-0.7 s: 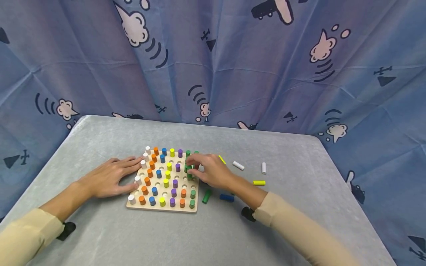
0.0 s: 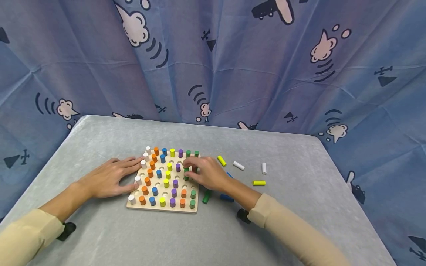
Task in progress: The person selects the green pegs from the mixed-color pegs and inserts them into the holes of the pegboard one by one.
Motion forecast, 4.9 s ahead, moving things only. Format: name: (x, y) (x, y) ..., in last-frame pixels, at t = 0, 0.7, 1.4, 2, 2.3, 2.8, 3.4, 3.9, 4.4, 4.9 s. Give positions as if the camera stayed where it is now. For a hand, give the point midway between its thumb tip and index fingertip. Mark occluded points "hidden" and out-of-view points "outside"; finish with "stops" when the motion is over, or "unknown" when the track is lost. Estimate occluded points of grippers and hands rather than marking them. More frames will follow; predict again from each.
green peg: (231, 190) (231, 190) (231, 190) (231, 190) (231, 188) (231, 187) (234, 183) (231, 181) (226, 177) (210, 174)
right hand: (191, 171) (195, 172) (229, 178) (239, 187) (239, 189) (240, 190) (242, 180) (237, 178) (231, 174) (215, 170)

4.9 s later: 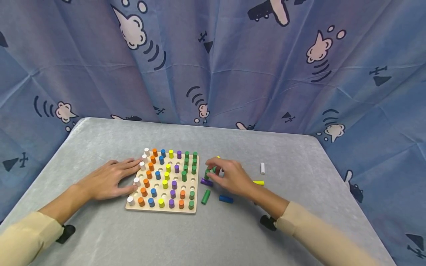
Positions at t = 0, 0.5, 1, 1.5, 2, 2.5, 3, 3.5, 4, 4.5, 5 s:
green peg: (208, 174) (194, 176) stops
green peg: (214, 166) (214, 166) (214, 166) (214, 166) (214, 166) (214, 166) (213, 166) (213, 165) (216, 165) (201, 170) (193, 171)
right hand: (214, 170) (201, 172) (200, 171) (200, 174) (204, 172) (219, 164) (220, 167) (223, 164) (221, 160) (208, 165) (199, 168)

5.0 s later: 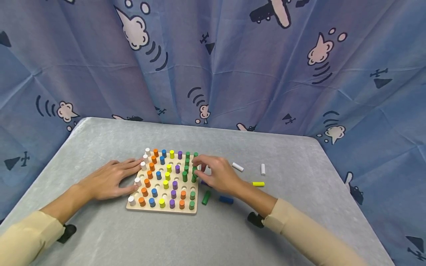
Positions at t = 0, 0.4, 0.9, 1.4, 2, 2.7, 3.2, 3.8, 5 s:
green peg: (194, 171) (190, 178) (185, 182) (184, 184) stops
right hand: (200, 168) (194, 173) (191, 178) (189, 181) (190, 181) (192, 183) (213, 180) (214, 192) (214, 190)

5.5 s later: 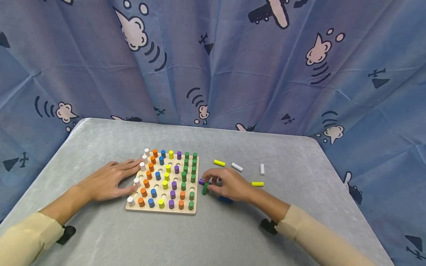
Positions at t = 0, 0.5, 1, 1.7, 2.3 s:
green peg: (206, 188) (197, 183) (194, 185) stops
right hand: (212, 184) (204, 179) (200, 182) (197, 183) (201, 185)

